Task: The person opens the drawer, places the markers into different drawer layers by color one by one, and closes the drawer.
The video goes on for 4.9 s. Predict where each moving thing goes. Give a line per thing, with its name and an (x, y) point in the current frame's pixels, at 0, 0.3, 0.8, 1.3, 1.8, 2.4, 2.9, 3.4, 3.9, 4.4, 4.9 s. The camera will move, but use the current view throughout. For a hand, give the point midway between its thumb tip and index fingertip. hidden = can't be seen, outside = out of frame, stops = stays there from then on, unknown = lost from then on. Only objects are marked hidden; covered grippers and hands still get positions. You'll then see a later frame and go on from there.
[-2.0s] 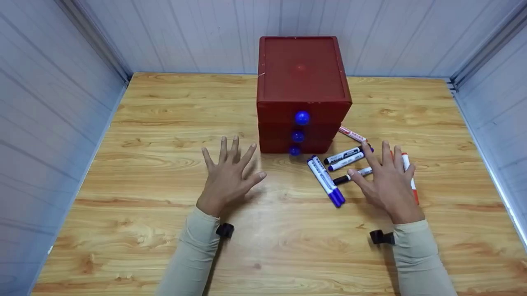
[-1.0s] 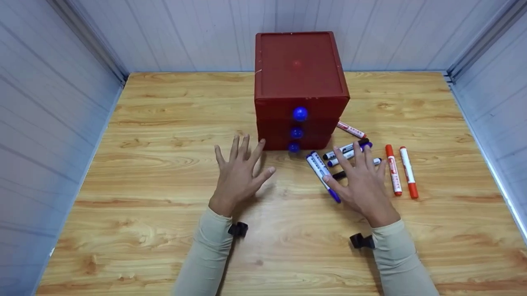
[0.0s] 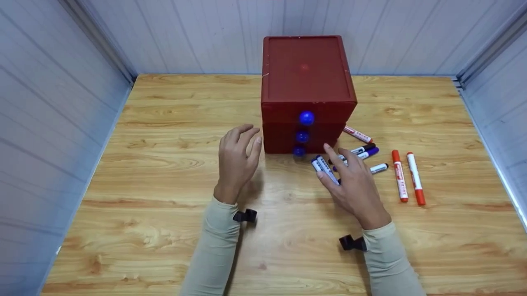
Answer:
blue-capped white marker: (320, 173) (320, 173) hidden hidden hidden hidden (333, 169) (333, 168) (335, 167) (338, 168) (338, 170)
blue-capped white marker: (329, 173) (329, 173) hidden hidden hidden (332, 164) (339, 171) (341, 171) (341, 171) (346, 173) (346, 173)
black-capped white marker: (354, 153) (354, 153) (354, 153) (354, 153) (354, 153) (358, 152) (362, 153) (365, 155) stops
indigo-capped white marker: (359, 157) (359, 157) (359, 157) (359, 157) (359, 157) (359, 158) (361, 161) (366, 167) stops
left hand: (256, 132) (257, 125) (263, 109) (264, 112) (266, 113) (265, 114) (264, 111) (268, 109) stops
right hand: (319, 158) (317, 158) (306, 157) (297, 156) (290, 153) (290, 154) (290, 154) (291, 155) (291, 156) (293, 160) (293, 166)

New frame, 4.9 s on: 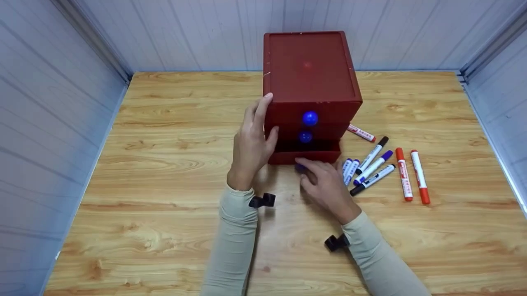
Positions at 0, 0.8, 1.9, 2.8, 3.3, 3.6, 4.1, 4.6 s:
red plastic drawer with blue knob: (304, 153) (305, 160) (305, 167) (304, 168) (305, 171) stops
blue-capped white marker: (344, 172) (344, 170) (346, 181) (346, 182) (345, 187) stops
blue-capped white marker: (351, 174) (350, 174) (351, 181) (352, 182) stops
right hand: (296, 166) (298, 180) (297, 196) (296, 203) (296, 207) (296, 209) (298, 211) (301, 211)

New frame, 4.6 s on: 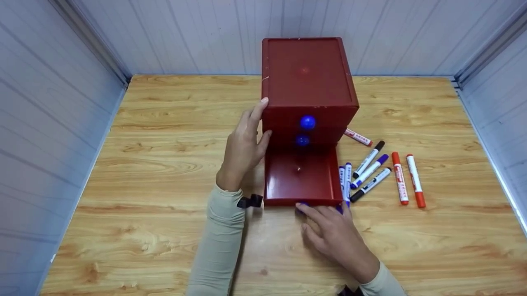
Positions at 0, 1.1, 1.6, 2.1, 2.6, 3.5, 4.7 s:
blue-capped white marker: (343, 190) (343, 190) (343, 190) (342, 194) (344, 195) (353, 188) (358, 167)
blue-capped white marker: (348, 189) (348, 189) (348, 189) (347, 199) (359, 202) stops
indigo-capped white marker: (370, 171) (370, 171) (373, 169) (376, 167) (380, 167) (377, 175) (377, 175)
black-capped white marker: (371, 184) (371, 184) (371, 184) (387, 174) (388, 171) (372, 203) (372, 203)
right hand: (298, 214) (346, 184) (337, 175) (337, 180) (338, 177) (346, 161) (363, 140)

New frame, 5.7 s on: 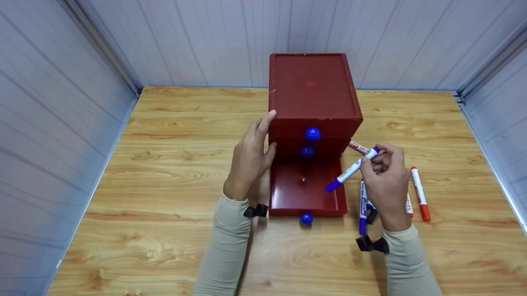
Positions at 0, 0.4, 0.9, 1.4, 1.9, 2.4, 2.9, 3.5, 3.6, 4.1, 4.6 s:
blue-capped white marker: (352, 169) (338, 173) (315, 182) (306, 179) (301, 180) (297, 184) (295, 186) (291, 192) stops
right hand: (368, 151) (355, 157) (330, 168) (320, 176) (311, 186) (305, 191) (301, 195) (303, 192) (306, 189) (333, 178) (352, 175)

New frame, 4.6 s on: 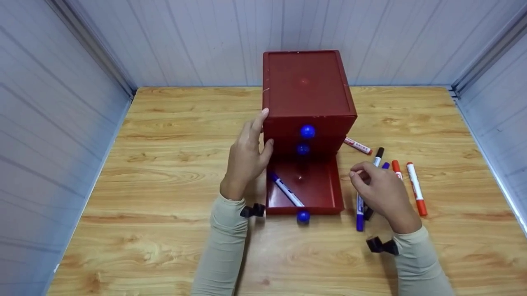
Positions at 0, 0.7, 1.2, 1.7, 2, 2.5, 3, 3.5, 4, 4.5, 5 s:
blue-capped white marker: (360, 204) (354, 202) (351, 203) (351, 203) (353, 202) (351, 202) (352, 203) (352, 200) (356, 194) (363, 181) (365, 174)
right hand: (348, 171) (350, 187) (345, 187) (343, 186) (343, 185) (344, 185) (344, 184) (348, 175) (353, 168) (367, 156) (374, 152)

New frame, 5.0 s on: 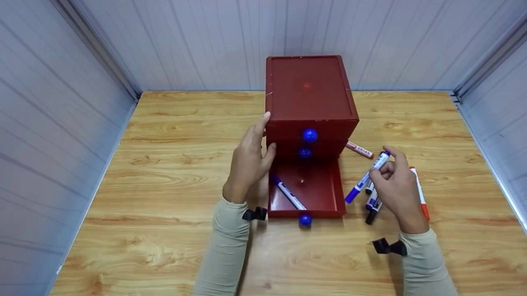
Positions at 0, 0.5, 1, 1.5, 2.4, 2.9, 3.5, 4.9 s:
blue-capped white marker: (367, 177) (366, 173) (359, 173) (344, 175) (325, 183) (318, 187) (316, 189) (310, 196)
right hand: (376, 156) (376, 154) (370, 157) (355, 166) (331, 184) (324, 189) (322, 191) (340, 181)

